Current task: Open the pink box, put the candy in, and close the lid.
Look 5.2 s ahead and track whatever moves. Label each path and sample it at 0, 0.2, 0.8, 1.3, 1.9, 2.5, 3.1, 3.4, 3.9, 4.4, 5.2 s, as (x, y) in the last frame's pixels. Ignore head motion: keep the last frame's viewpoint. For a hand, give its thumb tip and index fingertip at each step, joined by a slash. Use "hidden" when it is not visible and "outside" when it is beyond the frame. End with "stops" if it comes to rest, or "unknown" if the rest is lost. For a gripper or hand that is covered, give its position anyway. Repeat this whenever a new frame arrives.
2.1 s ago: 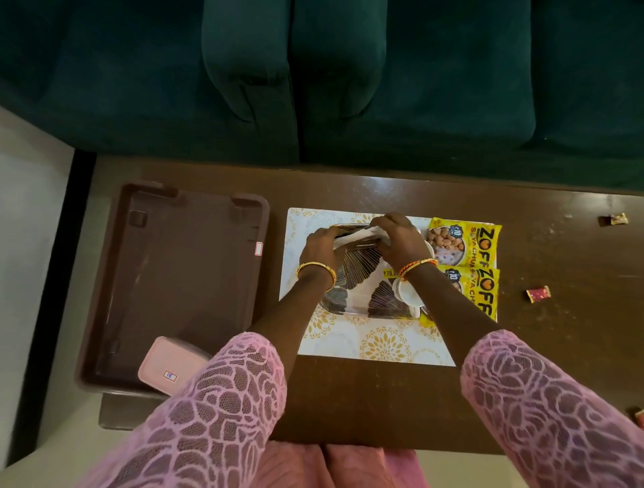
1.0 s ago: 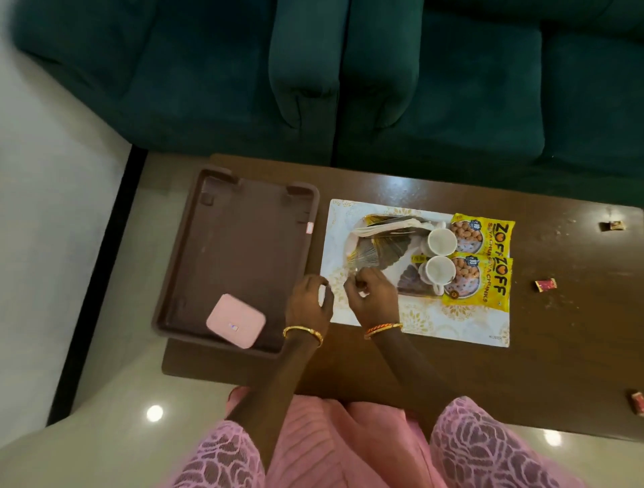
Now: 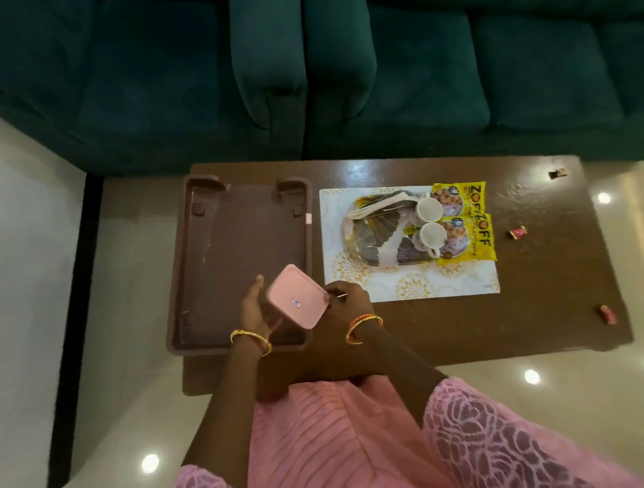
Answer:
pink box lid: (298, 297) (332, 294) (446, 322) (506, 314) (564, 271) (542, 280) stops
clear plastic box: (296, 300) (329, 297) (445, 322) (508, 315) (500, 289) (511, 296) (520, 299) (521, 295) (512, 286) (524, 290) (523, 244)
red wrapped candy: (607, 314) (607, 314) (607, 314) (607, 314) (607, 314) (610, 315) (566, 303) (539, 295) (492, 282) (506, 286) (506, 260)
red wrapped candy: (517, 232) (517, 232) (517, 232) (517, 232) (517, 232) (517, 232) (517, 232) (517, 232) (513, 235) (552, 250) (520, 240)
left hand: (267, 277)/(283, 286) (307, 267)/(337, 275) (434, 281)/(465, 304) (498, 282)/(515, 298) (496, 258)/(503, 282) (506, 264)/(511, 286) (513, 268)/(523, 288) (513, 267)/(526, 285) (499, 259)/(511, 276) (511, 261)/(527, 274) (508, 222)/(526, 232)
right hand: (334, 298)/(328, 293) (367, 305)/(364, 300) (481, 309)/(470, 298) (532, 300)/(533, 293) (582, 288)/(585, 285) (596, 312)/(595, 298) (589, 297)/(589, 291) (556, 288)/(551, 282) (521, 236)/(515, 229) (553, 251)/(558, 259) (560, 181)/(555, 171)

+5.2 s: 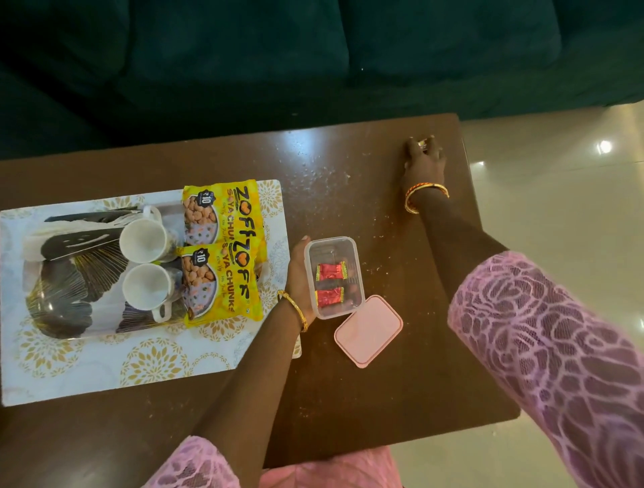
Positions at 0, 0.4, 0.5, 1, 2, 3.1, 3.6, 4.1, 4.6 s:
pink box lid: (368, 331) (368, 331) (368, 331) (366, 328) (314, 350) (309, 364) (275, 387) (252, 384) (137, 376)
clear plastic box: (334, 277) (332, 281) (331, 286) (312, 315) (299, 353) (303, 370) (273, 391) (250, 388) (136, 382)
red wrapped candy: (330, 296) (328, 299) (327, 305) (308, 338) (291, 379) hidden hidden hidden hidden
red wrapped candy: (331, 271) (329, 275) (329, 280) (311, 307) (294, 343) hidden hidden hidden hidden
red and yellow wrapped candy: (423, 145) (405, 181) (375, 217) (312, 323) (294, 361) hidden hidden hidden hidden
left hand: (310, 242)/(343, 256) (309, 247)/(341, 261) (310, 250)/(342, 267) (292, 276)/(326, 294) (289, 309)/(325, 331) (291, 312)/(323, 347) (257, 337)/(295, 352) (226, 334)/(269, 349) (122, 380)/(127, 369)
right hand: (417, 161)/(414, 144) (404, 185)/(404, 187) (377, 220)/(378, 216) (357, 340)/(388, 298) (317, 394)/(303, 347) (283, 450)/(289, 372) (298, 355)/(294, 351) (265, 345)/(258, 351) (159, 366)/(167, 357)

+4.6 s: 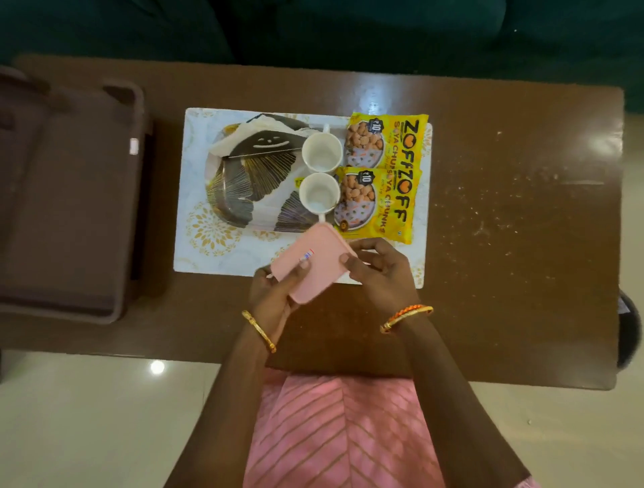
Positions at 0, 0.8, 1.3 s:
pink box lid: (313, 263) (260, 183) (262, 187)
clear plastic box: (313, 267) (261, 197) (262, 200)
left hand: (304, 262)/(294, 259) (234, 185)/(231, 188) (235, 182)/(223, 180)
right hand: (340, 256)/(346, 251) (277, 219)/(276, 199) (272, 234)/(275, 204)

